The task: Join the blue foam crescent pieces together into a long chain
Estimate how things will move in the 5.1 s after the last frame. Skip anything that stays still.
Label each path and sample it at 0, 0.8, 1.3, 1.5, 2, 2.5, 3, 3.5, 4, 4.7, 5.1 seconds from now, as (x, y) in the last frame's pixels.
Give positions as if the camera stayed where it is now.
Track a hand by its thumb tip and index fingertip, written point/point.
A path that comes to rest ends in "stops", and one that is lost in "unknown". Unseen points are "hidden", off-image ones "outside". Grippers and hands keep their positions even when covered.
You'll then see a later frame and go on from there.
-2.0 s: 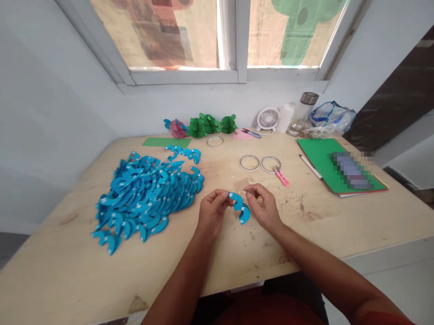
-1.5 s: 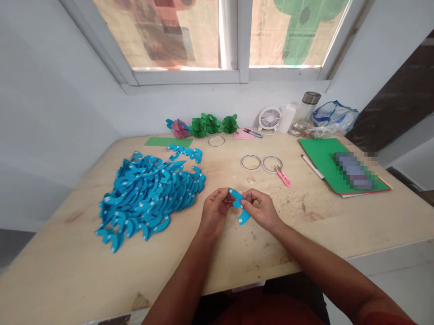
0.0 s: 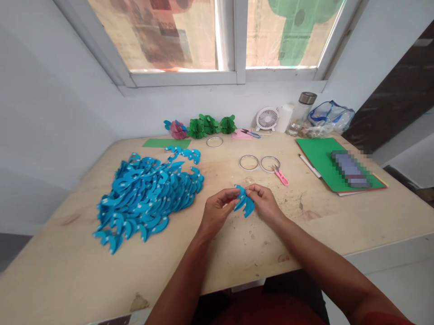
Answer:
linked blue foam crescents: (244, 200) (242, 198) (239, 202) (237, 201) stops
right hand: (245, 191)/(244, 194) (245, 189)/(246, 201) (240, 199)/(238, 199) (240, 201)/(239, 200) (239, 203)/(238, 199) (241, 201)/(239, 194) (240, 201)/(237, 199) (241, 201)/(237, 199) (240, 203)/(234, 202) (242, 203)/(239, 205) (242, 202)/(239, 205)

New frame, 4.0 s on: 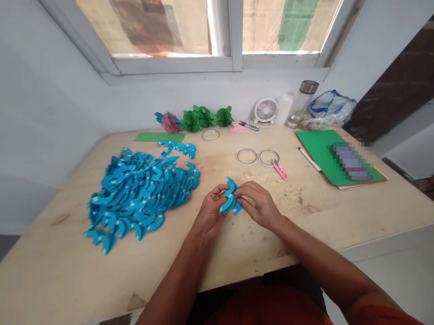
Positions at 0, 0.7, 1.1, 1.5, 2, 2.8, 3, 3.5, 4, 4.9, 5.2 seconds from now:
linked blue foam crescents: (231, 197) (233, 198) (233, 197) (232, 196) (233, 197) (233, 197) (232, 196) (232, 196) (234, 197) (240, 197) (240, 196)
right hand: (238, 199)/(232, 198) (240, 200)/(238, 201) (241, 198)/(238, 201) (240, 197)/(234, 198) (241, 198)/(238, 201) (240, 196)/(242, 198) (241, 192)/(243, 194) (244, 189)/(244, 192) (243, 189)/(242, 191) (240, 196)/(241, 196) (240, 193)/(239, 195)

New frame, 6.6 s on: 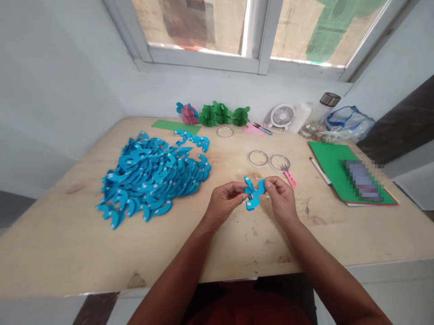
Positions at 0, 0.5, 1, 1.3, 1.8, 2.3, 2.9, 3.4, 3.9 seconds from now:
right hand: (266, 182)/(263, 187) (263, 183)/(261, 188) (264, 181)/(262, 187) (261, 187)/(258, 191) (258, 191)/(253, 193) (259, 192)/(254, 193) (258, 192)/(254, 194) (257, 193)/(252, 196) (252, 199)/(247, 199)

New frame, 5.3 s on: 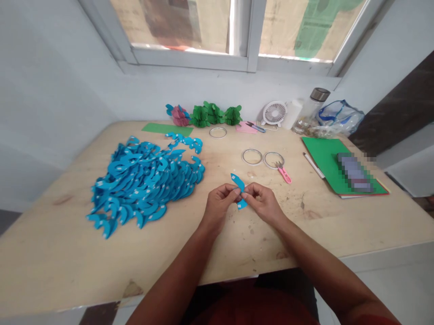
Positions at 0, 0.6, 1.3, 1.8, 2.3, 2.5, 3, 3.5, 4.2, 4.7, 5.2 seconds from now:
left hand: (241, 191)/(240, 194) (242, 191)/(240, 192) (237, 189)/(230, 180) (246, 197)/(249, 190) (244, 192)/(246, 190) (243, 191)/(246, 192) (244, 193)/(244, 186) (245, 193)/(246, 187) (245, 195)/(245, 188) (244, 195)/(243, 185) (243, 192)/(243, 185)
right hand: (243, 196)/(245, 199) (244, 194)/(247, 202) (247, 189)/(249, 197) (247, 189)/(250, 199) (248, 184)/(245, 203) (249, 183)/(248, 197) (249, 190)/(247, 192) (249, 190)/(246, 190) (249, 190)/(246, 190) (247, 194)/(245, 194) (247, 195)/(242, 194)

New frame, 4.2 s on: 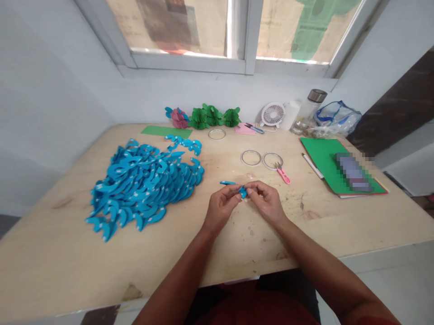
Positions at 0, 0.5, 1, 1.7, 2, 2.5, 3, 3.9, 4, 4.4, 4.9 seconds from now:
left hand: (244, 196)/(244, 189) (243, 196)/(242, 186) (242, 193)/(242, 186) (240, 192)/(233, 180) (240, 192)/(229, 177) stops
right hand: (248, 190)/(245, 191) (246, 194)/(244, 195) (246, 196)/(241, 195) (246, 197)/(241, 196) (246, 197)/(242, 196) (247, 195)/(243, 195) (245, 196)/(243, 199) (248, 197)/(246, 200) stops

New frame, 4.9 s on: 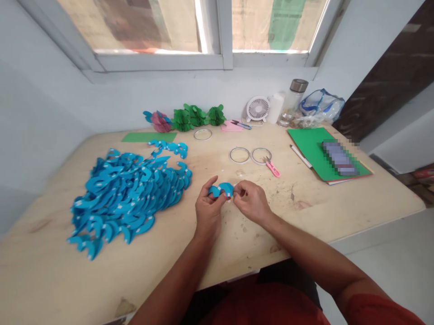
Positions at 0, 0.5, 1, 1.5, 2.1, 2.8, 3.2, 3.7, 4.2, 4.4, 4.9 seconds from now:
right hand: (236, 195)/(237, 198) (234, 194)/(231, 192) (232, 194)/(228, 193) (233, 194)/(228, 195) (234, 195)/(231, 196) (231, 195)/(230, 198) (231, 196)/(231, 199) (238, 191)/(237, 193) (233, 188)/(233, 198) stops

